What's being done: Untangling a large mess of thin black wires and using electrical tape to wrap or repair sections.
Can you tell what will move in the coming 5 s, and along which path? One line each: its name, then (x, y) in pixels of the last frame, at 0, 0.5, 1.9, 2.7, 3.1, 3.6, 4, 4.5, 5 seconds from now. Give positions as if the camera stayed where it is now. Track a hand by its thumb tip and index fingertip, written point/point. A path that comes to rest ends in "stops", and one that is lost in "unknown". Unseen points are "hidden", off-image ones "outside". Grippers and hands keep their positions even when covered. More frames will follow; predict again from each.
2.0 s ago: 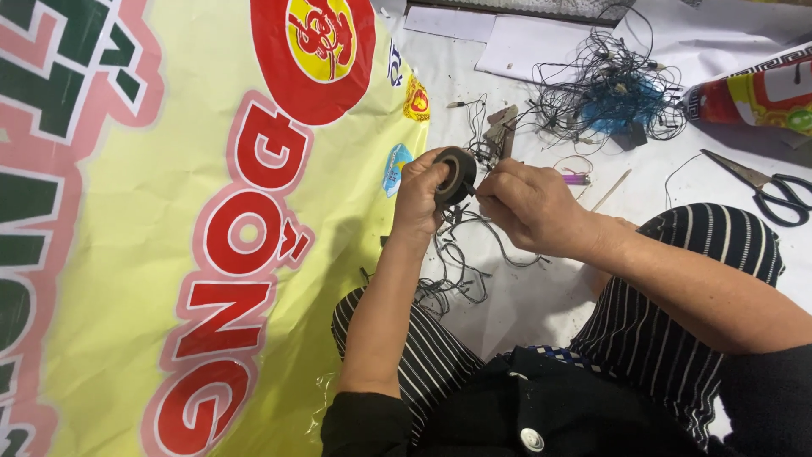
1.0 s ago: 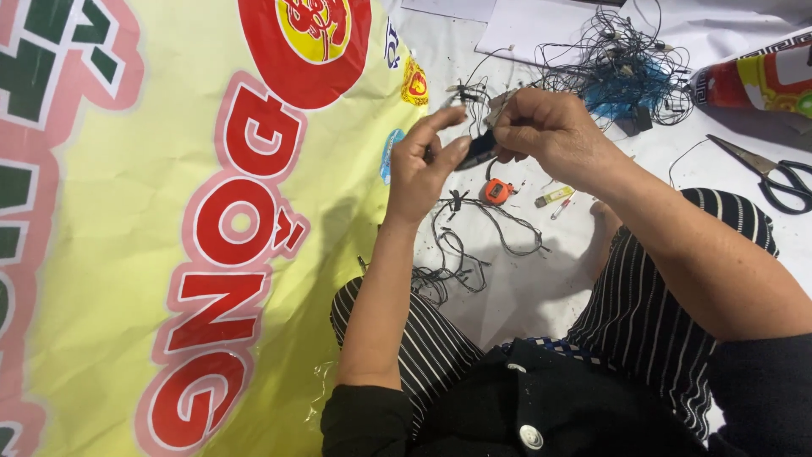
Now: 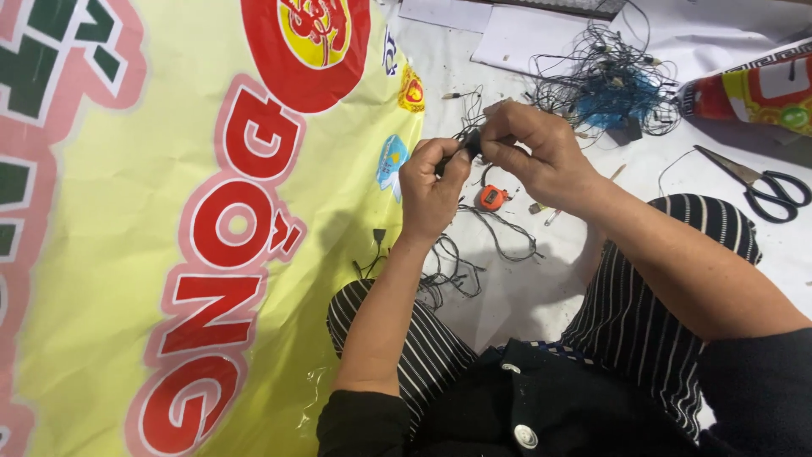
black electrical tape roll: (459, 150) (452, 137) (464, 137) (486, 147) (459, 136) (486, 154) (557, 127) (579, 204) (570, 206)
black wire light string: (477, 150) (477, 144) (481, 143) (476, 155) (458, 154) (444, 177) (412, 151) (412, 142) (428, 153)
short piece of black tape: hidden hidden hidden hidden (514, 93) hidden hidden hidden (514, 60)
left hand: (465, 155)/(467, 163) (467, 153)/(459, 141) (478, 157)/(476, 142) (497, 162)/(485, 146) (458, 151)/(462, 139) (445, 150)/(453, 130) (403, 149)/(417, 132) (402, 157)/(394, 126) (416, 167)/(410, 125)
right hand: (483, 145)/(483, 146) (507, 133)/(497, 120) (491, 142)/(496, 145) (513, 99)/(510, 102) (510, 140)/(508, 100) (499, 156)/(485, 112) (568, 125)/(579, 63) (589, 203)/(622, 175) (502, 125)/(503, 61)

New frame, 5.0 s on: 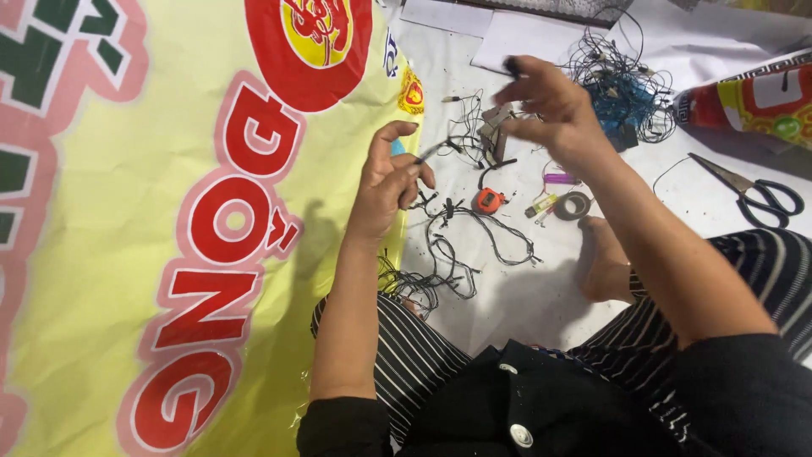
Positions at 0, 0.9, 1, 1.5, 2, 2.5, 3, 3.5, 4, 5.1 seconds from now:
black wire light string: (426, 155) (440, 140) (446, 132) (459, 138) (459, 158) (457, 158) (439, 141) (438, 149) (437, 151) (448, 160)
short piece of black tape: (511, 66) hidden hidden hidden hidden hidden (448, 108) (437, 151) (435, 150) (444, 148)
left hand: (415, 168)/(409, 128) (423, 142)/(437, 111) (410, 139)/(444, 120) (419, 147)/(460, 143) (450, 163)/(455, 166) (441, 156)/(455, 165) (430, 151)/(439, 152) (425, 158)/(436, 146) (437, 160)/(439, 152) (446, 162)/(446, 164)
right hand: (500, 129)/(501, 67) (459, 125)/(444, 104) (466, 116)/(456, 89) (478, 128)/(472, 76) (469, 156)/(442, 96) (469, 157)/(445, 89) (476, 176)/(441, 103) (472, 189)/(429, 136) (472, 189)/(432, 139) (482, 183)/(436, 136)

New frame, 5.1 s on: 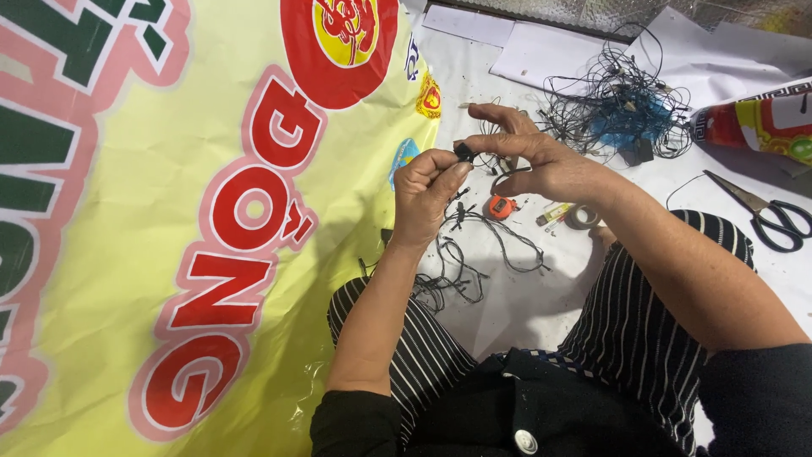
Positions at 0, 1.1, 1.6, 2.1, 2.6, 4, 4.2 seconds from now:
black wire light string: (467, 164) (485, 190) (484, 183) (485, 174) (480, 174) (477, 194) (475, 198)
short piece of black tape: (463, 152) (485, 179) (487, 178) (484, 170) (478, 171) (478, 193) (476, 198)
left hand: (465, 166)/(464, 168) (484, 194)/(481, 201) (486, 187)/(482, 189) (482, 182)/(484, 169) (476, 182)/(478, 172) (470, 201)/(473, 202) (470, 204)/(473, 200)
right hand: (498, 188)/(456, 139) (495, 187)/(489, 181) (493, 177)/(497, 184) (490, 169)/(498, 184) (486, 169)/(473, 149) (482, 193)/(477, 191) (488, 197)/(481, 195)

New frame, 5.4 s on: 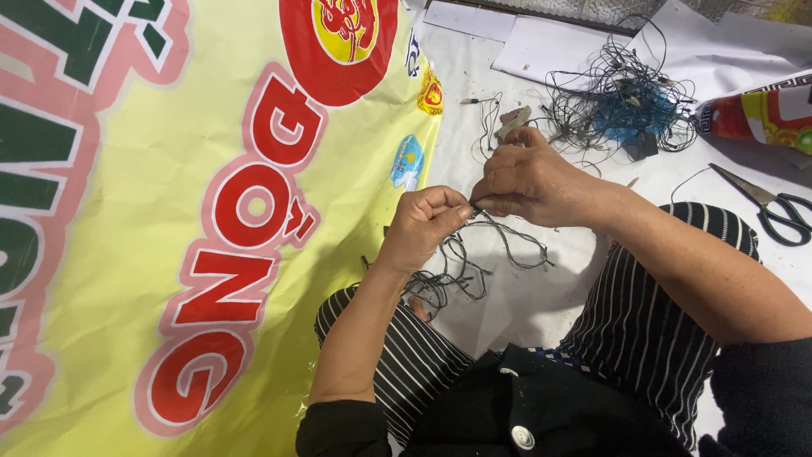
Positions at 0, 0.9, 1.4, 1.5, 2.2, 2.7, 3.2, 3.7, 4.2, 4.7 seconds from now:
black wire light string: (475, 208) (470, 213) (468, 210) (470, 209) (478, 209) (487, 215) (478, 200) (477, 201) (482, 167) (477, 143)
left hand: (468, 211)/(471, 209) (464, 215)/(466, 219) (465, 215)/(471, 216) (466, 216)/(473, 218) (467, 212)/(475, 216) (480, 215)/(487, 218) (467, 210)/(472, 213) (472, 204)/(476, 209) (459, 190)/(471, 183) (442, 179)/(450, 181)
right hand: (479, 206)/(479, 203) (485, 202)/(483, 206) (486, 205)/(475, 206) (486, 205)/(477, 207) (485, 213)/(484, 207) (494, 205)/(498, 218) (488, 201)/(485, 193) (482, 202)/(495, 207) (503, 150)/(510, 176) (531, 109)/(530, 125)

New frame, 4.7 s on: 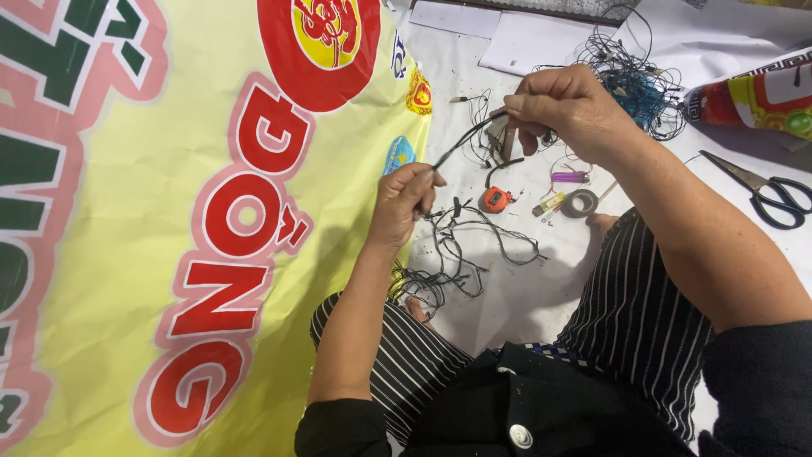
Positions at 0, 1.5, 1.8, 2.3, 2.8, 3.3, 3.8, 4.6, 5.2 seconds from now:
black wire light string: (462, 140) (443, 132) (445, 161) (409, 137) (399, 146) (400, 139) (438, 175) (443, 161) (440, 153)
left hand: (430, 177)/(438, 178) (387, 172)/(410, 173) (412, 172)/(440, 165) (391, 160)/(397, 158) (363, 166)/(368, 161) (358, 168)/(368, 169) (419, 175)/(437, 183) (420, 186)/(423, 178) (402, 182)/(407, 182)
right hand: (513, 104)/(513, 120) (485, 98)/(489, 103) (461, 142)/(466, 151) (481, 100)/(464, 67) (434, 159)/(426, 134) (452, 127)/(451, 126) (450, 168)/(445, 168) (480, 151)/(465, 142) (485, 134)/(482, 125)

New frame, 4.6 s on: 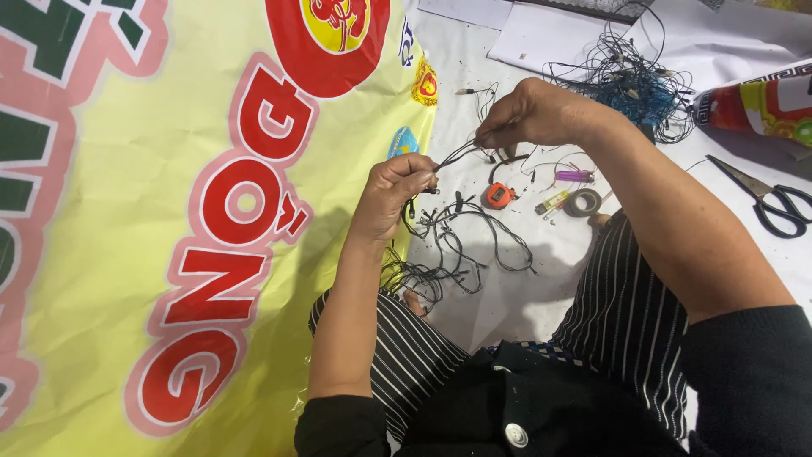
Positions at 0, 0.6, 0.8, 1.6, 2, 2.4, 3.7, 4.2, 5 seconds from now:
left hand: (429, 181)/(433, 173) (411, 176)/(416, 177) (410, 174)/(412, 180) (421, 174)/(423, 182) (422, 159)/(440, 163) (438, 168)/(443, 176) (406, 173)/(415, 174) (434, 174)/(438, 179) (455, 170)/(456, 180)
right hand: (491, 147)/(476, 137) (495, 130)/(493, 121) (503, 141)/(490, 133) (459, 159)/(446, 155) (466, 155)/(468, 159) (477, 153)/(475, 154) (494, 125)/(494, 124) (492, 156)/(481, 145) (476, 162)/(470, 162)

